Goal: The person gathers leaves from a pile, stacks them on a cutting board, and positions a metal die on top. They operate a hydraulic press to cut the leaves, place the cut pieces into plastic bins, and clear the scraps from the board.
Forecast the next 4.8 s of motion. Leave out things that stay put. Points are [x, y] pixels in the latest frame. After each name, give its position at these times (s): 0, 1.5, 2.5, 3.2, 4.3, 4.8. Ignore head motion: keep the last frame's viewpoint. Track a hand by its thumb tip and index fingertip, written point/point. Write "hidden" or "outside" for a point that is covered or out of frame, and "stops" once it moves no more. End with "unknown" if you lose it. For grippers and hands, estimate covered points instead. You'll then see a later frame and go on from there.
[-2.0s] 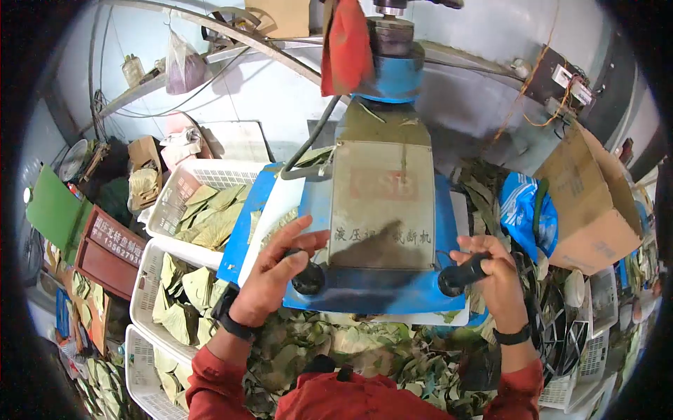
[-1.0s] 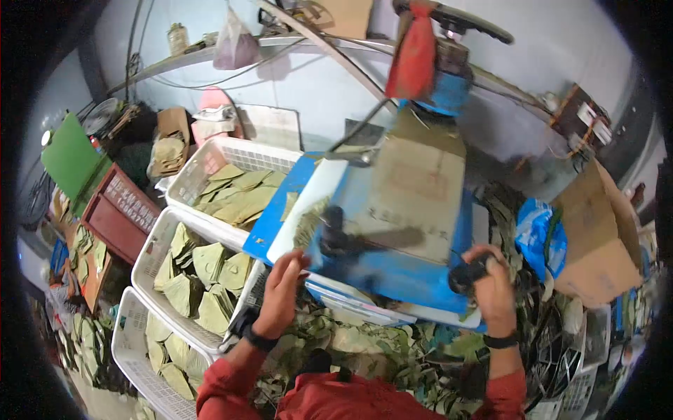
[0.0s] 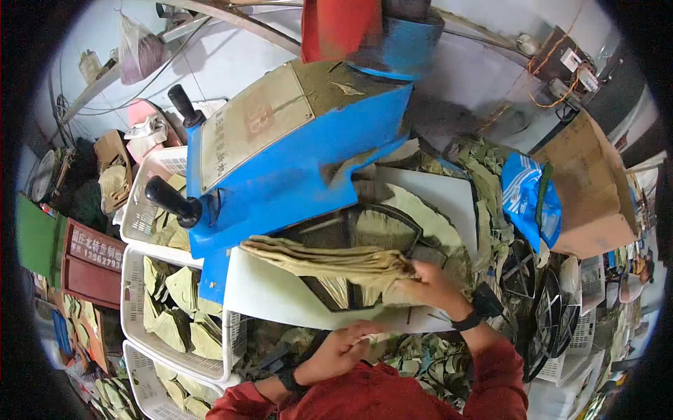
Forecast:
bunch of leaf trimmings: [363, 257] [545, 269] hidden hidden hidden hidden
small square metal die: [426, 255] [426, 255] [424, 264] [523, 266] hidden hidden
small square stack of cut leaves: hidden [430, 271] [430, 271] [430, 271] [639, 256] hidden
left hand: [366, 342]/[378, 328] [398, 296]/[402, 277] [432, 324]/[431, 306] [435, 370]/[447, 350] [516, 347]/[510, 330] [361, 338]/[354, 325]
right hand: [397, 289]/[395, 278] [550, 333]/[556, 319] [452, 262]/[453, 257] [518, 273]/[518, 267] [644, 261]/[637, 242] [612, 219]/[611, 209]

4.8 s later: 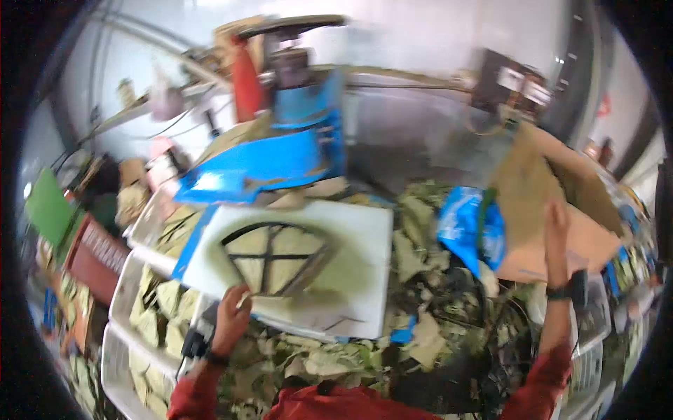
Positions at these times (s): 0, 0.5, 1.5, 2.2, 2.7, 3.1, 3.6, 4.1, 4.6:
fan-shaped black metal die: [271, 257] [262, 254] [446, 373] [412, 384] hidden hidden hidden hidden hidden
fan-shaped stack of cut leaves: [271, 259] [271, 259] [279, 264] [291, 324] [207, 332] [170, 348] [155, 381] stops
left hand: [248, 300]/[246, 289] [261, 299]/[256, 283] [255, 248]/[259, 219] [226, 314]/[225, 291] [171, 350]/[173, 345] [172, 384]/[173, 381] [181, 396]/[187, 395] [134, 363]/[138, 360] unknown
right hand: [545, 208]/[544, 200] [280, 264]/[282, 254] [445, 393]/[454, 390] [306, 362]/[303, 346] [193, 328]/[193, 317] [135, 335]/[135, 330] [137, 357]/[138, 352] [111, 371]/[113, 372] unknown

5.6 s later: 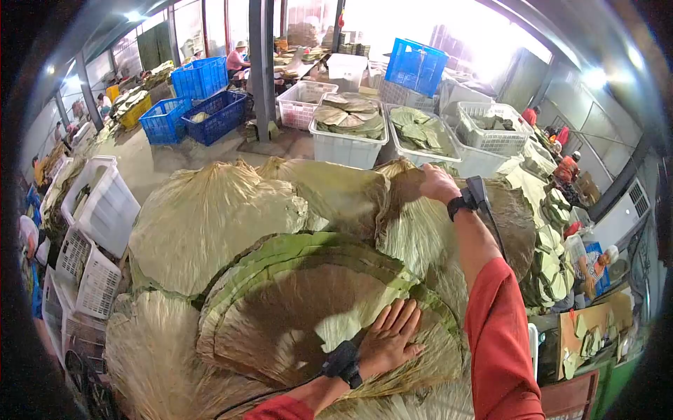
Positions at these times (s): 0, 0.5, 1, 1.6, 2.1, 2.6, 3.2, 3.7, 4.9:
bunch of large folded lotus leaves: [442, 226] [413, 234] [446, 228] [419, 241] [547, 198] hidden outside outside outside
left hand: [421, 346]/[416, 310] [421, 345]/[417, 311] [420, 345]/[416, 308] [419, 345]/[416, 312] [404, 335]/[406, 305] outside/[529, 408] outside outside outside
right hand: [423, 186]/[424, 171] [412, 262]/[407, 255] [426, 188]/[426, 183] [407, 258]/[410, 227] [613, 221]/[610, 204] unknown

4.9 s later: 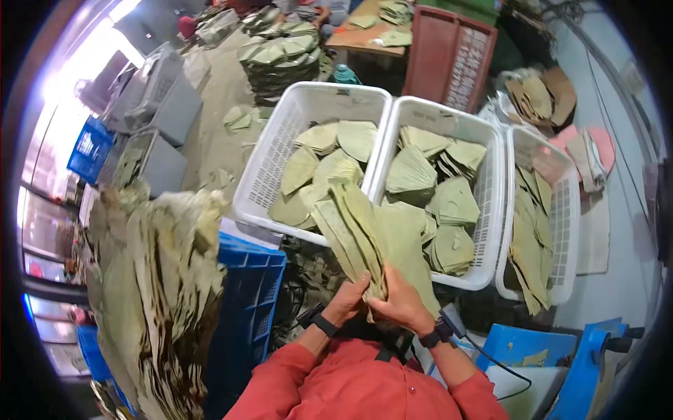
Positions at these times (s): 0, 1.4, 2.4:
bunch of large folded lotus leaves: [373, 247] [315, 288] [358, 308]
large dried lotus leaf: hidden [45, 299] [447, 190]
left hand: [366, 272]/[375, 268] [303, 296]/[320, 292] [333, 297]/[345, 294]
right hand: [375, 295]/[386, 262] [64, 299]/[43, 287] [548, 284]/[554, 238]

